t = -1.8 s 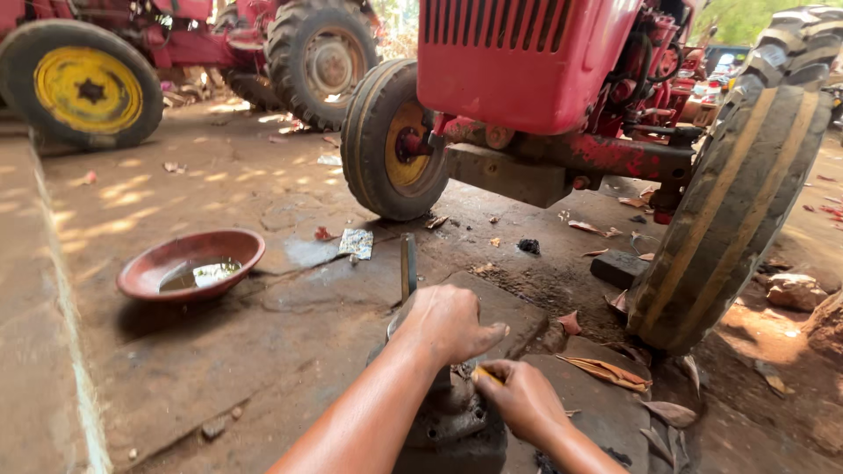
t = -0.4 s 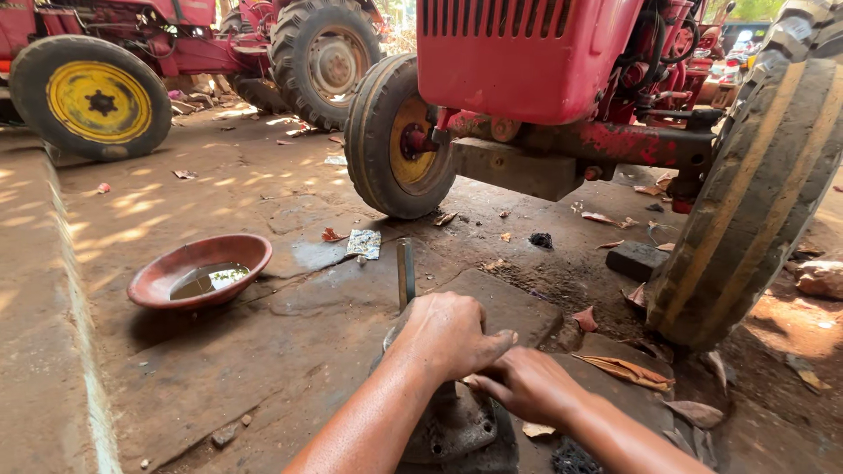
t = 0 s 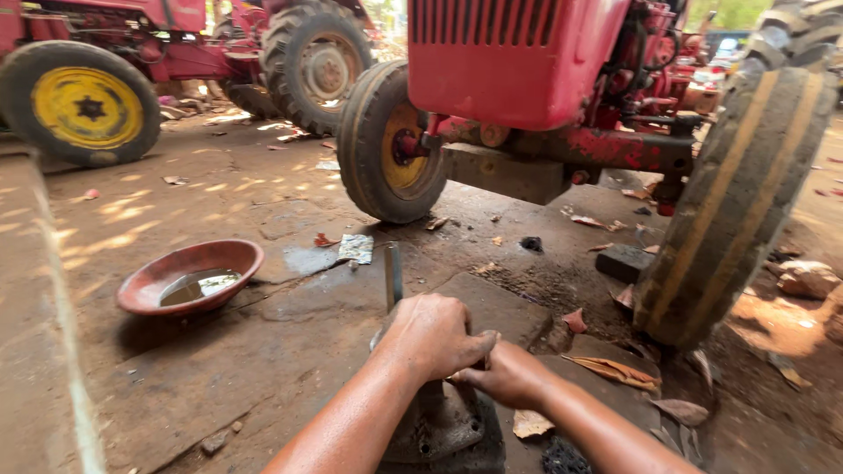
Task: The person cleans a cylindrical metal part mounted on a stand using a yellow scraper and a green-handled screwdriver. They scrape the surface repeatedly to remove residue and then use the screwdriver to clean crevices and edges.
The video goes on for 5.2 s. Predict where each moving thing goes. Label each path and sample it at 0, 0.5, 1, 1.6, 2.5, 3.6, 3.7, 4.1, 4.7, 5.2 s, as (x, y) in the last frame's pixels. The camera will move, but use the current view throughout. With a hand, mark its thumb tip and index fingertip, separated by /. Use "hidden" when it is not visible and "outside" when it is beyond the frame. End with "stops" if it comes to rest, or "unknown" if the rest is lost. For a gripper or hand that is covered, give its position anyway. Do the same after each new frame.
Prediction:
yellow scraper blade: hidden hidden hidden hidden hidden (459, 380) (460, 379) (461, 378) (470, 383) (479, 388)
right hand: (455, 381)/(453, 365) (463, 384)/(457, 374) (457, 374)/(456, 361) (457, 382)/(455, 373) (456, 382)/(456, 364) (457, 370)/(470, 367) (457, 368)/(467, 367) (457, 382)/(452, 374) (458, 382)/(463, 372) (475, 393)/(468, 369)

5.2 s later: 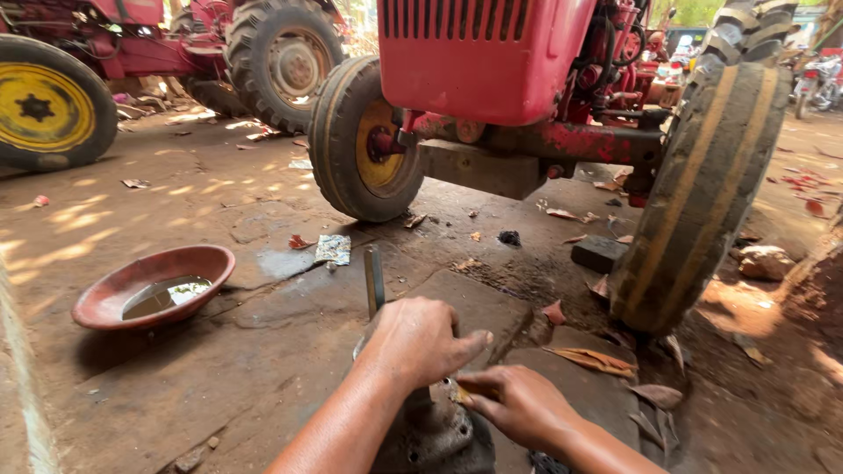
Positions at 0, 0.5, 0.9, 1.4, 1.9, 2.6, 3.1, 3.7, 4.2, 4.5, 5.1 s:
yellow scraper blade: (466, 394) (459, 388) (476, 407) (480, 407) (468, 397) (475, 419) (472, 416) (475, 414) (470, 398) (463, 395) (467, 407)
right hand: (462, 399)/(454, 374) (465, 402)/(458, 382) (470, 414)/(466, 377) (466, 414)/(459, 386) (466, 408)/(461, 384) (468, 422)/(469, 405) (461, 415)/(464, 386) (466, 415)/(465, 394) (465, 404)/(464, 383) (456, 399)/(457, 380) (466, 414)/(465, 396)

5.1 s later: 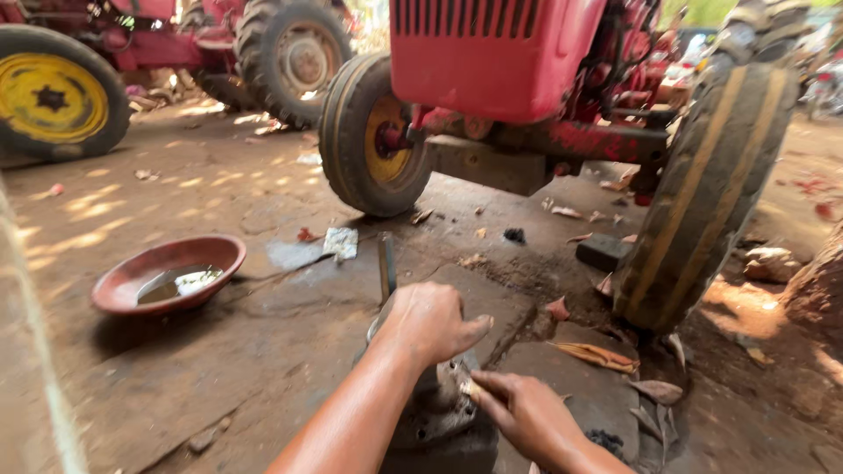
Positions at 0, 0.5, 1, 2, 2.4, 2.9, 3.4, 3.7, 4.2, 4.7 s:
yellow scraper blade: (472, 390) (459, 374) (444, 368) (474, 363) (479, 374) (474, 366) (459, 355) (468, 365) (461, 357) (475, 369)
right hand: (470, 396)/(469, 380) (460, 375)/(453, 358) (451, 375)/(450, 368) (466, 358)/(467, 366) (473, 370)/(474, 378) (471, 364)/(467, 363) (456, 351)/(451, 351) (462, 361)/(457, 357) (458, 357)/(454, 364) (463, 364)/(463, 369)

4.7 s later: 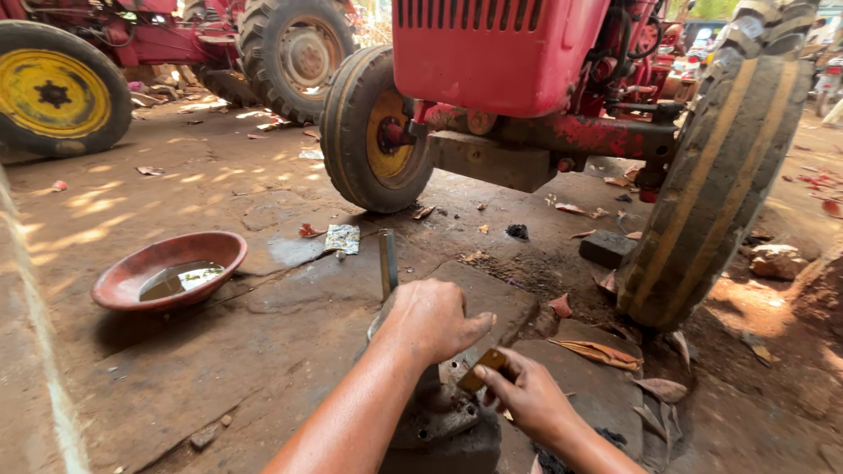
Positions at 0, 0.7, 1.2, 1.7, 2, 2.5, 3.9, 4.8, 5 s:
yellow scraper blade: (482, 370) (463, 361) (460, 354) (460, 354) (463, 347) (470, 342) (461, 341) (454, 344) (456, 348)
cylindrical metal housing with flange and shaft: (427, 374) (430, 371) (429, 371) (431, 376) (429, 370) (434, 371) (398, 343) (410, 355) (412, 358)
left hand: (493, 319)/(453, 322) (493, 317)/(457, 323) (491, 317)/(453, 326) (498, 321)/(457, 328) (498, 321)/(451, 325) (503, 316)/(454, 312) (429, 258)/(399, 244) (439, 260)/(420, 262) (442, 261)/(420, 264)
right hand: (470, 366)/(470, 370) (457, 358)/(453, 359) (461, 352)/(457, 355) (455, 351)/(453, 355) (454, 348)/(450, 345) (459, 356)/(453, 353) (452, 354)/(451, 363) (446, 358)/(442, 356) (447, 358)/(444, 356)

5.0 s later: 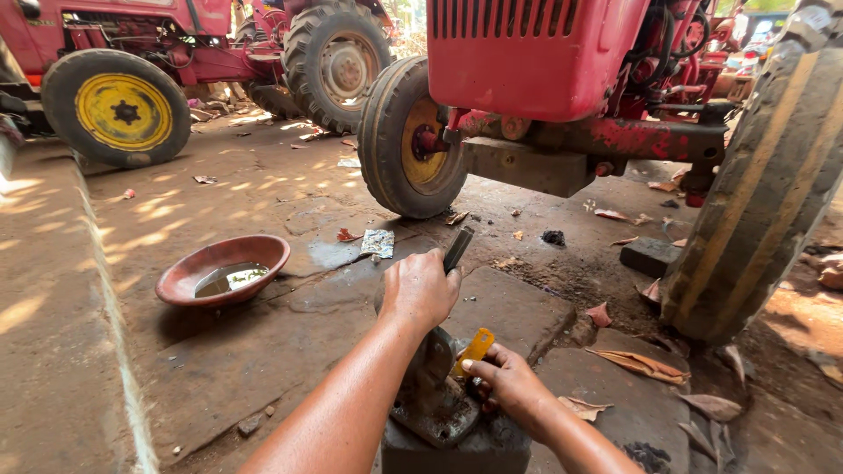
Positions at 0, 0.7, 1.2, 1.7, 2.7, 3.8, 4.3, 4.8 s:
yellow scraper blade: (474, 353) (472, 350) (475, 351) (470, 357) (481, 356) (472, 360) (462, 370) (477, 373)
right hand: (466, 362)/(462, 361) (462, 361)/(460, 362) (468, 361)/(466, 363) (460, 366)/(457, 367) (472, 369)/(471, 372) (465, 373)/(461, 374) (457, 389)/(451, 384) (470, 384)/(467, 383)

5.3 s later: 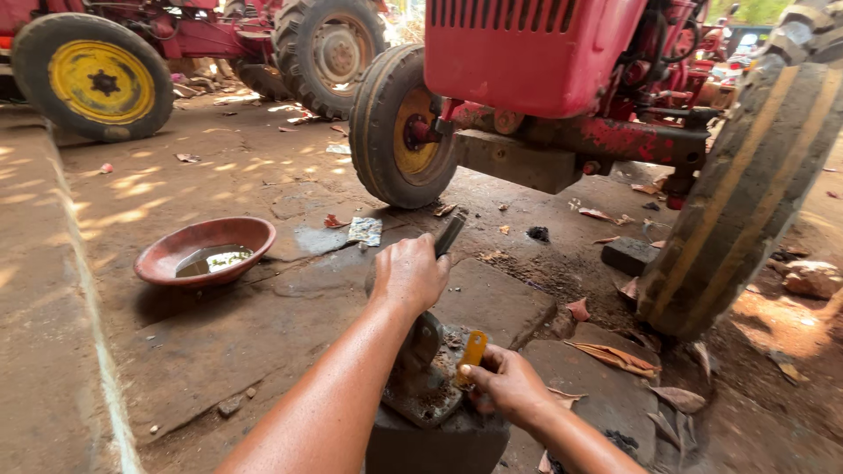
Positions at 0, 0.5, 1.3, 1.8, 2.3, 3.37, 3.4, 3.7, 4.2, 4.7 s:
yellow scraper blade: (470, 358) (486, 358) (486, 360) (476, 355) (464, 373) (471, 356) (469, 357) (462, 346) (464, 342) (463, 339)
right hand: (464, 368)/(463, 370) (477, 368)/(476, 368) (476, 371)/(475, 373) (467, 365)/(465, 364) (457, 383)/(456, 381) (457, 365)/(455, 363) (457, 360)/(456, 359) (452, 355)/(455, 355) (450, 352)/(451, 359) (452, 347)/(454, 354)

